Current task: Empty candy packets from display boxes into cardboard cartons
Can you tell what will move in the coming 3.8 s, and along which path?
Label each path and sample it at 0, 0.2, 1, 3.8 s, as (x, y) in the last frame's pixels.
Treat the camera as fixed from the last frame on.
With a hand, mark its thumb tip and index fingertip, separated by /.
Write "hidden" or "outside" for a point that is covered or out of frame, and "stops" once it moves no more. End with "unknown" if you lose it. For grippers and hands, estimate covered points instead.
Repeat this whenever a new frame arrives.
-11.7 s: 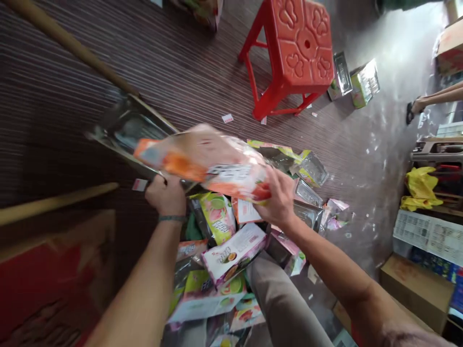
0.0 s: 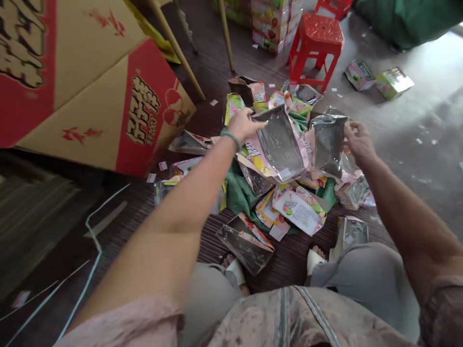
pink foil-lined display box: (279, 143) (277, 156) (269, 208) (292, 130)
lime green foil-lined display box: (170, 191) (170, 191) (191, 195) (282, 213)
purple and white display box: (187, 166) (187, 166) (187, 166) (181, 97)

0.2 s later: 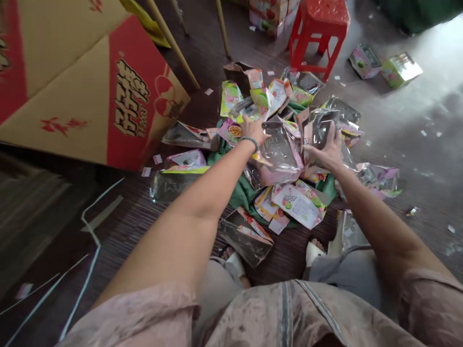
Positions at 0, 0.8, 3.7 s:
pink foil-lined display box: (275, 148) (267, 202) (292, 120)
lime green foil-lined display box: (177, 185) (186, 189) (281, 207)
purple and white display box: (186, 160) (186, 160) (165, 80)
right hand: (306, 141)/(325, 124) (257, 244)/(251, 219) (291, 146)/(292, 143)

